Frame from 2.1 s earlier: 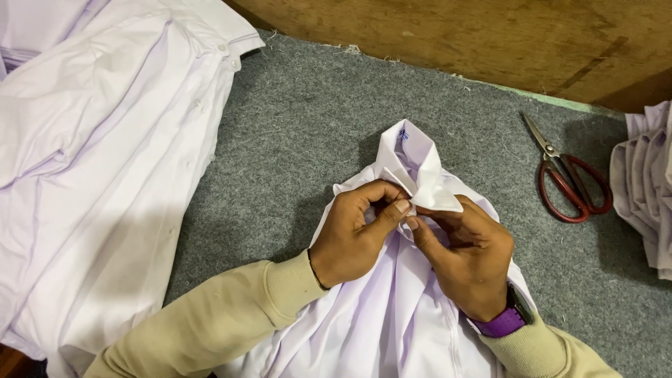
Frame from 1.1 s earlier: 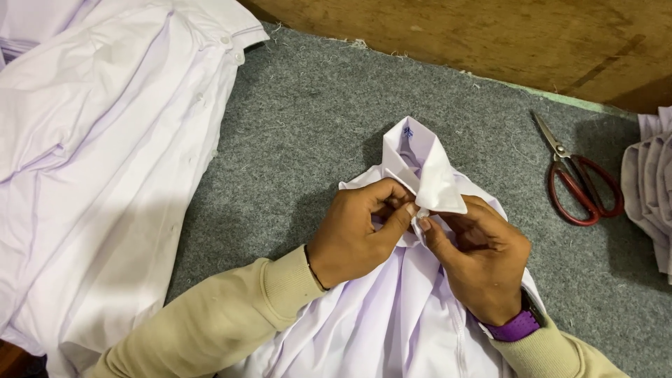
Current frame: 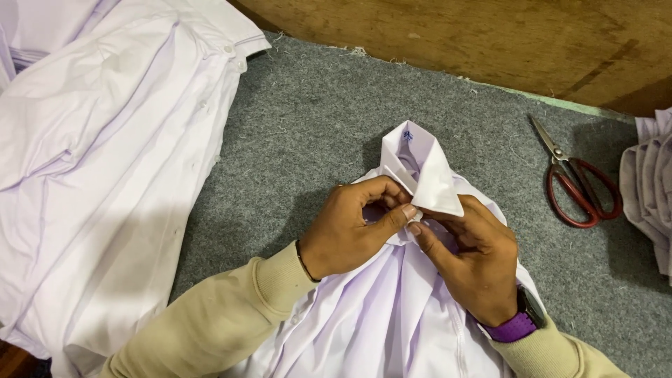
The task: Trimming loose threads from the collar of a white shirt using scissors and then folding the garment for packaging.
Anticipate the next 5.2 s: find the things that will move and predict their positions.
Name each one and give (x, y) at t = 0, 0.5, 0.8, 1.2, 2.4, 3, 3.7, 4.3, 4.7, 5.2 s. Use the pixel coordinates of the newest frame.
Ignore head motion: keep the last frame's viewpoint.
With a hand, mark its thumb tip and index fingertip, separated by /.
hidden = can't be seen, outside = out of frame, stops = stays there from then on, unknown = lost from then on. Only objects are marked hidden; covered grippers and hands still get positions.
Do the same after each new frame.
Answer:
white collared shirt: (401, 283) (402, 284) (401, 284) (400, 285) (401, 285) (396, 286) (400, 293) (406, 309) stops
left hand: (414, 210)/(409, 211) (410, 210)/(411, 209) (407, 210)/(407, 215) (416, 211)/(413, 215) (413, 218)/(412, 215) (375, 176)/(362, 195) (401, 227)/(421, 195) (402, 249)/(400, 247) (411, 270)/(398, 257) (412, 262)/(408, 250)
right hand: (414, 228)/(424, 205) (413, 229)/(421, 214) (418, 225)/(421, 208) (417, 224)/(423, 211) (423, 227)/(435, 226) (416, 235)/(431, 244) (449, 238)/(421, 197) (434, 257)/(440, 249) (419, 277)/(418, 261) (426, 272)/(425, 256)

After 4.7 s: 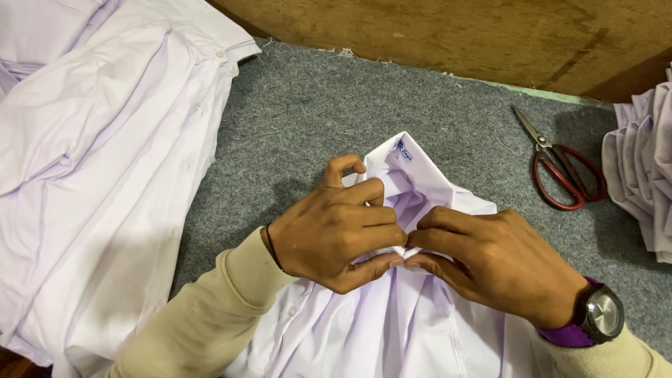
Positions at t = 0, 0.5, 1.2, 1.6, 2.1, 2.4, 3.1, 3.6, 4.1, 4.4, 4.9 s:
white collared shirt: (397, 299) (398, 295) (399, 298) (394, 295) (393, 302) (398, 295) (397, 296) (387, 296) (388, 303) (392, 310) (392, 316)
left hand: (402, 253)/(389, 242) (402, 245)/(399, 235) (407, 262)/(397, 235) (375, 186)/(372, 172) (361, 203)/(363, 192) (356, 212)/(361, 199) (369, 208)/(384, 195) (375, 219)/(394, 202) (394, 251)/(421, 207) (399, 309)/(433, 198) (400, 317)/(430, 201)
right hand: (411, 262)/(410, 247) (418, 256)/(417, 242) (422, 264)/(421, 256) (442, 223)/(437, 206) (460, 217)/(441, 185) (455, 221)/(440, 187) (455, 216)/(437, 178) (394, 248)/(393, 224) (402, 265)/(412, 231) (399, 281)/(422, 227) (400, 293)/(405, 238)

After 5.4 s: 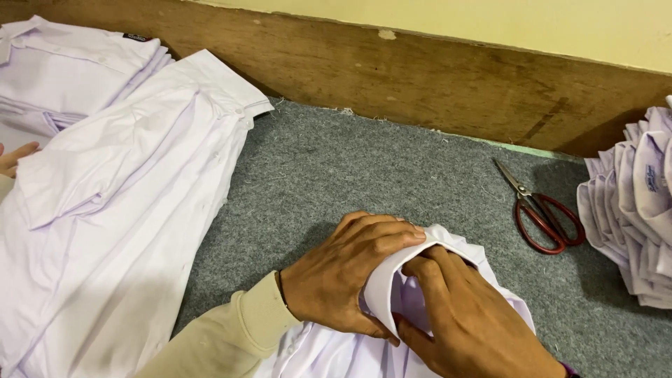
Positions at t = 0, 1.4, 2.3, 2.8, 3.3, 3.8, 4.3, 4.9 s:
left hand: (398, 345)/(418, 241) (400, 348)/(418, 242) (411, 337)/(417, 238) (412, 330)/(416, 233) (412, 325)/(419, 235) (411, 328)/(418, 240) (397, 343)/(421, 249) (391, 345)/(412, 239)
right hand: (395, 321)/(408, 268) (399, 319)/(402, 281) (403, 321)/(426, 248) (399, 310)/(407, 247) (389, 310)/(399, 253) (389, 316)/(396, 282) (409, 320)/(381, 298) (398, 307)/(398, 284)

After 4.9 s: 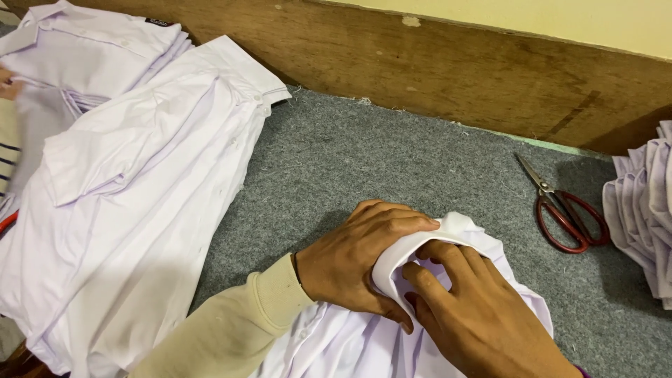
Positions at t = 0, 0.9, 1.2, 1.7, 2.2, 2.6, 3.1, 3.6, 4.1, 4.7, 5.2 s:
white collared shirt: (401, 342) (396, 343) (396, 343) (397, 340) (409, 347) (425, 342) (432, 343) (419, 326) (408, 330) (410, 333) (424, 317)
left hand: (406, 334)/(431, 229) (405, 336)/(431, 227) (406, 339)/(432, 227) (404, 334)/(427, 222) (400, 356)/(436, 227) (411, 327)/(432, 229) (418, 320)/(435, 231) (414, 318)/(427, 213) (415, 311)/(429, 214) (411, 312)/(428, 213) (404, 295)/(406, 181)
right hand: (412, 298)/(413, 274) (417, 305)/(408, 262) (417, 307)/(407, 263) (417, 296)/(419, 251) (405, 319)/(414, 260) (409, 281)/(403, 271) (409, 278)/(403, 266) (425, 273)/(428, 235) (399, 301)/(421, 227) (399, 301)/(405, 241) (480, 241)/(477, 224)

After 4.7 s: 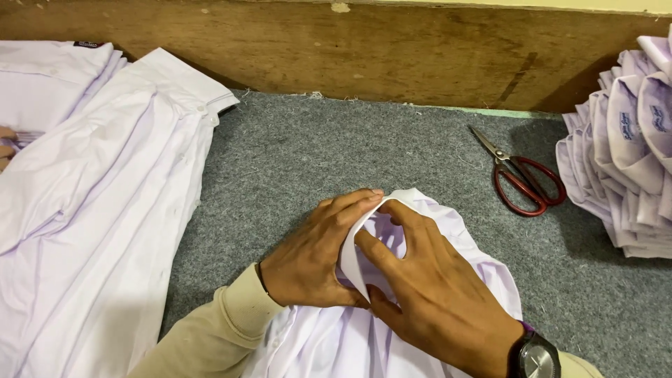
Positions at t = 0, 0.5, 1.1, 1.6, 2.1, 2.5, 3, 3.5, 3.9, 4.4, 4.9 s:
white collared shirt: (374, 325) (383, 308) (379, 290) (375, 294) (373, 299) (371, 302) (372, 299) (373, 301) (374, 302) (378, 304) (389, 314)
left hand: (378, 304)/(377, 202) (364, 289)/(352, 174) (357, 232)/(367, 202) (367, 245)/(369, 244) (371, 257)/(367, 251) (367, 264)/(359, 236) (359, 266)/(368, 239) (367, 256)/(361, 249) (369, 263)/(363, 257) (377, 273)/(362, 274) (374, 292)/(357, 283)
right hand: (363, 294)/(357, 234) (429, 223)/(422, 207) (405, 223)/(390, 205) (390, 244)/(385, 236) (383, 249)/(387, 234) (368, 267)/(371, 238) (376, 251)/(383, 242) (376, 251)/(383, 249) (385, 250)/(381, 241) (381, 269)/(393, 258) (431, 235)/(435, 226)

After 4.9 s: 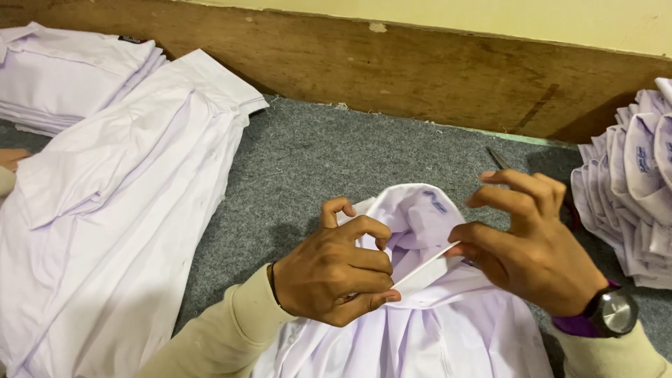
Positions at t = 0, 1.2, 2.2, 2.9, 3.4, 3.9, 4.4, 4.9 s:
white collared shirt: (410, 317) (399, 297) (400, 290) (398, 285) (397, 287) (394, 284) (395, 265) (409, 272)
left hand: (398, 294)/(381, 285) (412, 131)/(404, 141) (401, 176)/(380, 161) (388, 187)/(370, 177) (368, 189)/(372, 181) (385, 198)/(368, 191) (365, 130)/(390, 106) (397, 160)/(366, 165)
right hand: (453, 245)/(458, 238) (442, 146)/(450, 143) (414, 161)/(431, 161) (417, 160)/(430, 160) (399, 170)/(402, 166) (412, 164)/(416, 161) (395, 176)/(400, 162) (426, 204)/(436, 212)

